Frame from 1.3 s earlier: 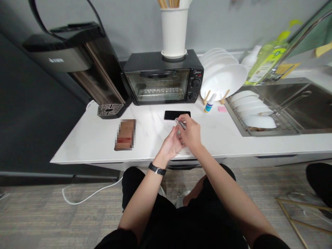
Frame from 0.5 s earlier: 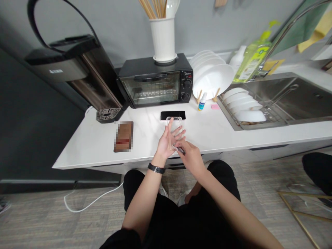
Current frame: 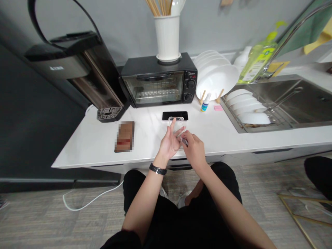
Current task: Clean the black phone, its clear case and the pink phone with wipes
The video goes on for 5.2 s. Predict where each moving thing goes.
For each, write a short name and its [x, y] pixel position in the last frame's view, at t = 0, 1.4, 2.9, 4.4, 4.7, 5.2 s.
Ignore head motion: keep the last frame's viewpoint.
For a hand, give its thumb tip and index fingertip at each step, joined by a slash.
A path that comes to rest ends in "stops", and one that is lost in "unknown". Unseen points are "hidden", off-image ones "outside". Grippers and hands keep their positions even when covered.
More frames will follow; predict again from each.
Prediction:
small grey-white wipe: [184, 140] [176, 132] [178, 126] [179, 125] [177, 129] [182, 152]
left hand: [169, 126]/[175, 119] [171, 127]/[177, 121] [174, 128]/[181, 124] [174, 127]/[180, 125] [173, 128]/[179, 123] [171, 126]/[176, 119]
right hand: [185, 140]/[181, 137] [175, 133]/[172, 128] [177, 128]/[175, 120] [179, 127]/[175, 118] [177, 131]/[174, 123] [181, 152]/[177, 146]

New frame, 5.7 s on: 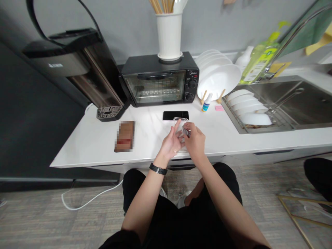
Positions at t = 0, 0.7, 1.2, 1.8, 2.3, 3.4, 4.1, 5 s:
small grey-white wipe: [186, 132] [177, 137] [181, 150] [185, 133] [179, 124] [185, 145] [185, 128] [177, 140]
right hand: [187, 134]/[183, 126] [178, 139]/[173, 132] [185, 152]/[178, 146] [187, 134]/[183, 127] [180, 126]/[175, 117] [189, 147]/[183, 139] [188, 130]/[183, 122] [180, 142]/[173, 136]

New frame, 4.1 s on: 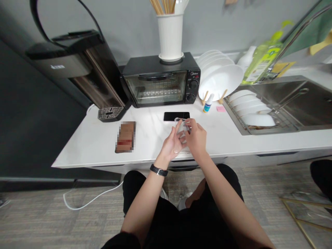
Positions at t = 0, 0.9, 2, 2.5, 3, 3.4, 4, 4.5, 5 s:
small grey-white wipe: [186, 129] [178, 142] [186, 147] [186, 133] [180, 125] [179, 147] [184, 142] [182, 125] [181, 124]
left hand: [175, 126]/[181, 120] [174, 127]/[180, 121] [174, 126]/[179, 120] [175, 126]/[181, 120] [176, 127]/[183, 124] [174, 126]/[180, 121] [174, 126]/[180, 120] [175, 126]/[182, 123] [176, 127]/[184, 127]
right hand: [189, 131]/[184, 123] [181, 144]/[173, 138] [191, 152]/[182, 147] [190, 134]/[184, 131] [181, 124]/[175, 121] [180, 145]/[173, 142] [188, 142]/[182, 139] [184, 123]/[179, 121] [181, 125]/[177, 119]

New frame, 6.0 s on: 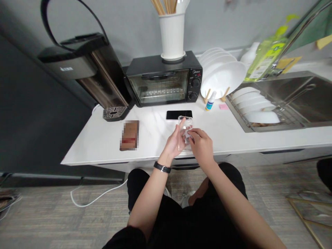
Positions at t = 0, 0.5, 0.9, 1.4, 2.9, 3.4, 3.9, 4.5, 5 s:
small grey-white wipe: [188, 136] [177, 124] [178, 143] [186, 139] [179, 149] [186, 128] [179, 123] [182, 149] [187, 127]
left hand: [176, 124]/[183, 118] [175, 126]/[184, 125] [173, 124]/[178, 118] [175, 124]/[181, 118] [174, 124]/[179, 118] [176, 125]/[183, 119] [176, 125]/[184, 123] [174, 124]/[180, 118] [176, 124]/[182, 119]
right hand: [190, 136]/[183, 133] [179, 124]/[175, 121] [179, 142]/[176, 139] [188, 138]/[183, 136] [181, 148]/[180, 145] [189, 129]/[185, 124] [179, 122]/[178, 119] [184, 150]/[180, 147] [189, 127]/[184, 124]

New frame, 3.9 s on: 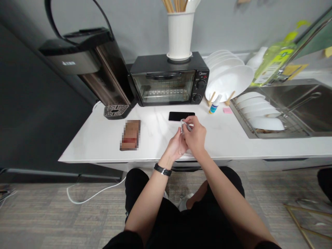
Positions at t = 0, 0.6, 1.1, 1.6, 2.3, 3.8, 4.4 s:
small grey-white wipe: [185, 126] [186, 152] [192, 130] [186, 127] [188, 151] [184, 151] [184, 124]
left hand: [181, 127]/[190, 125] [180, 126]/[186, 120] [182, 126]/[188, 122] [181, 127]/[190, 125] [179, 125]/[183, 119] [178, 125]/[182, 120] [181, 128]/[189, 125]
right hand: [185, 124]/[184, 122] [188, 154]/[185, 150] [195, 130]/[190, 127] [186, 124]/[185, 121] [190, 152]/[187, 149] [184, 150]/[183, 148] [185, 124]/[182, 123]

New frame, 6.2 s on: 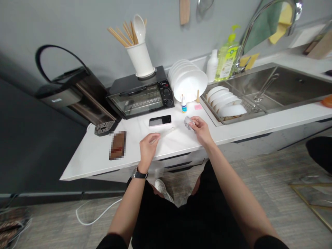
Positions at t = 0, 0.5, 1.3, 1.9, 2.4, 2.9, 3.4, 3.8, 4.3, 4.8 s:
clear phone case: [167, 133] [168, 138] [165, 139] [168, 138] [166, 139] [164, 141] [166, 138] stops
small grey-white wipe: [188, 122] [185, 124] [174, 128] [156, 143] [166, 135] [161, 139] [154, 141] [172, 128] [154, 144] [174, 127]
left hand: [161, 137]/[160, 137] [163, 141]/[165, 140] [164, 142]/[167, 138] [160, 144]/[164, 145] [162, 143]/[166, 140] [162, 143]/[166, 142] [159, 143]/[160, 149] [162, 142]/[164, 139] [157, 143]/[163, 145] [161, 142]/[165, 139]
right hand: [189, 123]/[191, 120] [185, 125]/[187, 122] [172, 131]/[170, 130] [158, 148]/[149, 147] [168, 138]/[161, 137] [163, 143]/[157, 143] [157, 146]/[149, 146] [174, 129]/[169, 130] [156, 149]/[148, 150] [176, 129]/[171, 129]

